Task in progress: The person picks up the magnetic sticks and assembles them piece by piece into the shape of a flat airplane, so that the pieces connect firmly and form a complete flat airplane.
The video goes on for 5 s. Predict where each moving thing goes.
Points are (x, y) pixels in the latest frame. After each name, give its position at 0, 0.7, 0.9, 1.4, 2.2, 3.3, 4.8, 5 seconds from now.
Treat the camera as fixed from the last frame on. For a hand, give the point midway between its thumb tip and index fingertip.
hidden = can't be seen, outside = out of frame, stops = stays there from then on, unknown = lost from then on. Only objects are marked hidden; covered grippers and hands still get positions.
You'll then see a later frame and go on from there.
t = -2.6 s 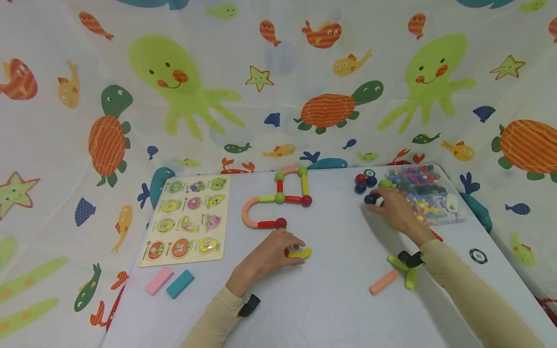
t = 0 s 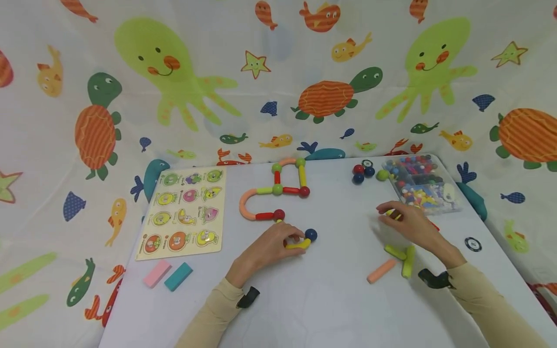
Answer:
long lime green magnetic stick: (408, 262) (408, 262) (408, 262) (409, 262) (405, 245) (312, 215) (311, 225) (311, 225)
right hand: (375, 216) (391, 251) (387, 252) (394, 248) (395, 230) (305, 203) (328, 187) (348, 177)

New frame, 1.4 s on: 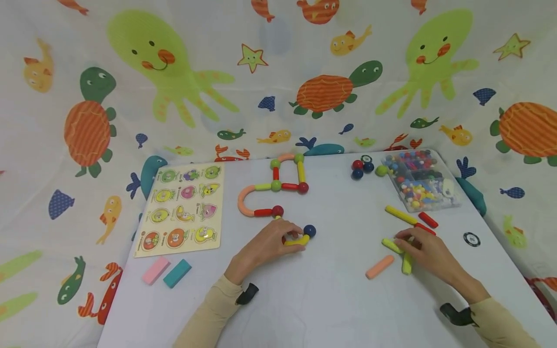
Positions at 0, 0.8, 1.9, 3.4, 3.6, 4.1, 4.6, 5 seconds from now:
long lime green magnetic stick: (408, 259) (404, 242) (310, 212) (310, 221) stops
dark blue magnetic ball: (357, 174) (357, 174) (357, 174) (357, 174) (357, 175) (357, 175) (340, 180) (313, 192)
left hand: (298, 245) (299, 244) (299, 247) (301, 242) (302, 237) (309, 232) (312, 234) (313, 235)
right hand: (393, 244) (394, 226) (304, 200) (327, 183) (347, 173) (353, 174) (334, 179) (308, 191)

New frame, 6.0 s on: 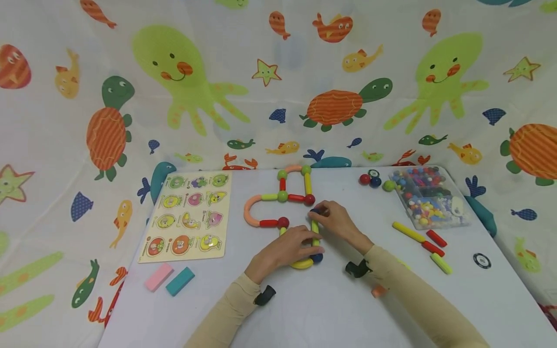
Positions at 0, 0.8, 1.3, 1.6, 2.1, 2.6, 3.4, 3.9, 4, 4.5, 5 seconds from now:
short lime green magnetic stick: (398, 261) (398, 261) (398, 261) (399, 260) (397, 254) (358, 215) (297, 220) stops
left hand: (318, 247) (282, 216) (281, 217) (281, 217) (281, 217) (281, 220) (284, 221) (287, 223) stops
right hand: (308, 213) (369, 218) (383, 264) (390, 263) (389, 257) (350, 217) (290, 224) (290, 226) (290, 225) (300, 219) (299, 223)

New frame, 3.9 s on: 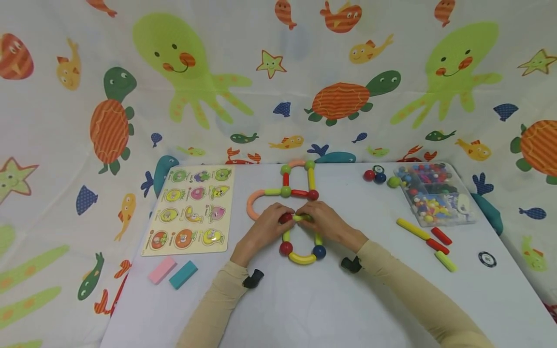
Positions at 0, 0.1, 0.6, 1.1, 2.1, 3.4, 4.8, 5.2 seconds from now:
long yellow magnetic stick: (413, 229) (413, 229) (413, 229) (413, 229) hidden (377, 204) (333, 194) (328, 200)
short red magnetic stick: (438, 246) (438, 246) (438, 246) (438, 246) hidden hidden hidden (373, 216)
right hand: (293, 222) (294, 221) (303, 215) (303, 220) (369, 212) (366, 202) (329, 195) (323, 200)

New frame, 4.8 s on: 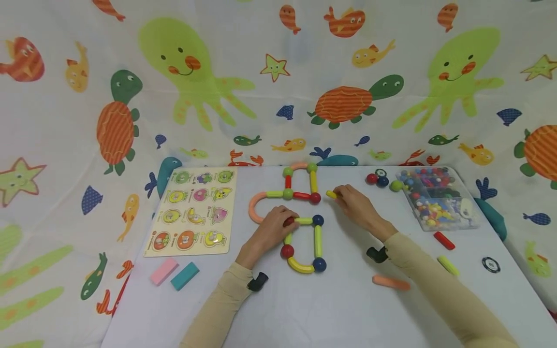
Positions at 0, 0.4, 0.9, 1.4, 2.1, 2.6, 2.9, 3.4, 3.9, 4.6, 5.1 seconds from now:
short red magnetic stick: hidden (375, 219) (408, 231) stops
long peach magnetic stick: (391, 282) (391, 282) (391, 282) (391, 282) (396, 293) (377, 232) (345, 216) (333, 217) (332, 220) (337, 218) (337, 218)
left hand: (294, 223) (294, 223) (294, 222) (295, 222) (304, 216) (315, 218) stops
right hand: (331, 198) (325, 203) (335, 204) (382, 219) (380, 295) (361, 236) (335, 218) (327, 220) (325, 222) (355, 193) (379, 176)

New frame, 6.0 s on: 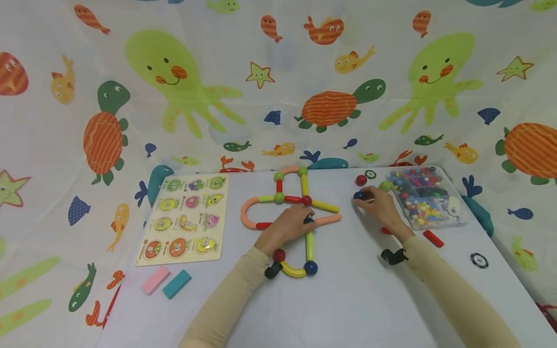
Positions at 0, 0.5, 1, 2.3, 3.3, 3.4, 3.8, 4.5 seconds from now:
short red magnetic stick: (386, 231) (386, 231) (386, 231) hidden (392, 228) (389, 226) (368, 205) (356, 205)
dark blue magnetic ball: (359, 197) (347, 211) stops
left hand: (311, 222) (318, 225) (317, 221) (322, 204) (316, 221) stops
right hand: (355, 197) (342, 212) (340, 212) (349, 207) (384, 231) (381, 228) (360, 209) (350, 210)

